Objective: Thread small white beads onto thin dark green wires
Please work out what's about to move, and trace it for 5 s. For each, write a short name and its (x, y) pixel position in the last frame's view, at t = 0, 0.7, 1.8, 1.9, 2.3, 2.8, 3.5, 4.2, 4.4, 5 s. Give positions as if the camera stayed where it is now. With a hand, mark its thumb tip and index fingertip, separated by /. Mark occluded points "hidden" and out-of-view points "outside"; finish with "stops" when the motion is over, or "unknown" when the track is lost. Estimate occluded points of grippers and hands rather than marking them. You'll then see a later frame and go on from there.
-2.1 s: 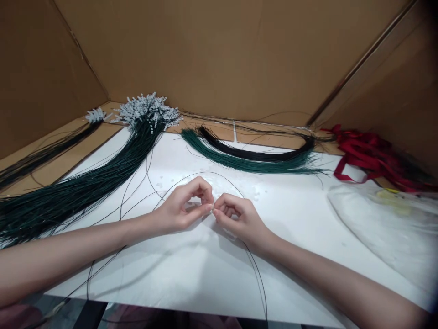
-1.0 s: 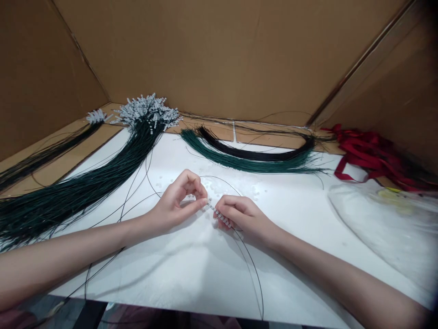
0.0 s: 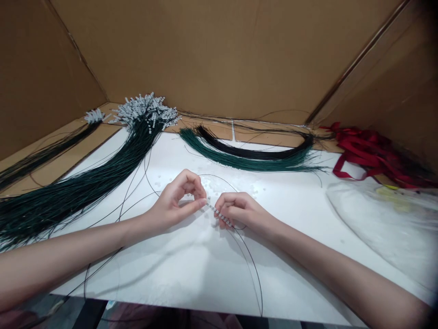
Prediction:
thin dark wire with white beads: (234, 228) (234, 229) (232, 236) (232, 237) (231, 237) (231, 236) (231, 237) (234, 234) (233, 235) (234, 239)
left hand: (205, 202)/(198, 192) (206, 204)/(199, 193) (209, 205)/(207, 203) (208, 206)/(208, 204) (209, 206)/(207, 206) (210, 207)/(206, 205) (210, 209)/(200, 208) (199, 199)/(193, 196) (201, 215)/(208, 199) (204, 217)/(206, 218)
right hand: (222, 213)/(218, 216) (220, 213)/(219, 217) (211, 213)/(212, 217) (211, 212)/(212, 218) (211, 212)/(211, 217) (210, 216)/(217, 213) (209, 218)/(215, 213) (217, 231)/(228, 233) (218, 234)/(228, 233) (218, 239)/(225, 234)

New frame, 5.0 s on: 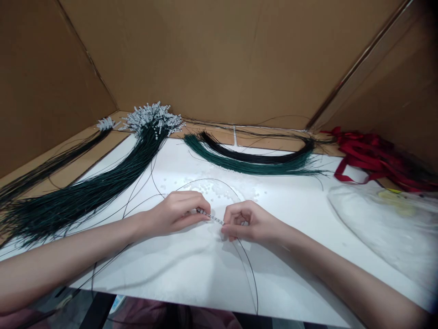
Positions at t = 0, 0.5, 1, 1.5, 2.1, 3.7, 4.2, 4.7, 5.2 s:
thin dark wire with white beads: (235, 238) (236, 190) outside outside outside hidden hidden hidden hidden
left hand: (207, 217)/(209, 217) (217, 208)/(226, 175) (144, 38)/(161, 88) outside outside unknown
right hand: (220, 237)/(228, 234) (223, 179)/(231, 183) unknown

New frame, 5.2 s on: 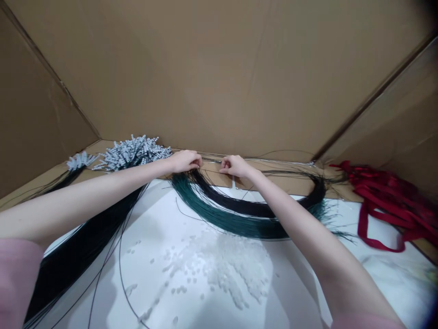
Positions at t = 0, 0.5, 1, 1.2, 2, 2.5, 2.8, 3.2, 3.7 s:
thin dark wire strands without beads: hidden hidden hidden hidden hidden (223, 157) (223, 150) (228, 149) (236, 147)
left hand: (198, 166)/(199, 166) (200, 163)/(199, 164) (214, 158)/(214, 157) (216, 159)/(216, 159) (216, 158)/(215, 158) (220, 158)/(218, 158) (221, 151)/(220, 153) (225, 148)/(224, 151) (201, 144)/(199, 150)
right hand: (220, 172)/(222, 170) (218, 170)/(219, 170) (224, 160)/(223, 159) (223, 161)/(223, 160) (225, 162)/(224, 162) (225, 159)/(224, 159) (226, 150)/(228, 147) (241, 141)/(226, 150) (290, 148)/(281, 142)

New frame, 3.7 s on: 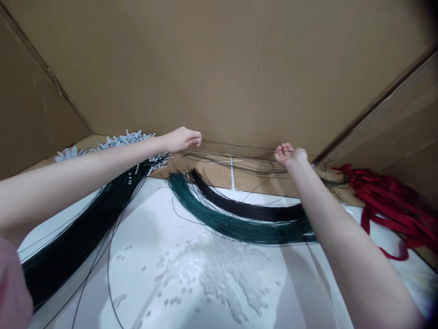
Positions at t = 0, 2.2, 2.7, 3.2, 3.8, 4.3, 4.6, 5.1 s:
thin dark wire strands without beads: (236, 145) (72, 53) (65, 105) hidden hidden hidden hidden hidden
right hand: (293, 148)/(283, 141) (253, 139)/(238, 165) unknown

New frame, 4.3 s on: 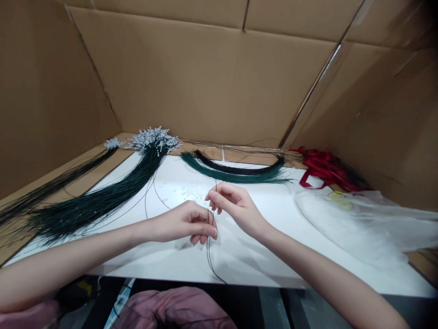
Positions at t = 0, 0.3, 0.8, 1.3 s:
thin dark wire strands without beads: (209, 251) (214, 248) (219, 252) (222, 252)
left hand: (217, 230)/(214, 237) (204, 203)/(209, 195) (212, 207)/(209, 210) (210, 203)/(206, 208)
right hand: (212, 194)/(210, 201) (211, 206)/(213, 212) (207, 216)/(200, 226) (210, 215)/(204, 228)

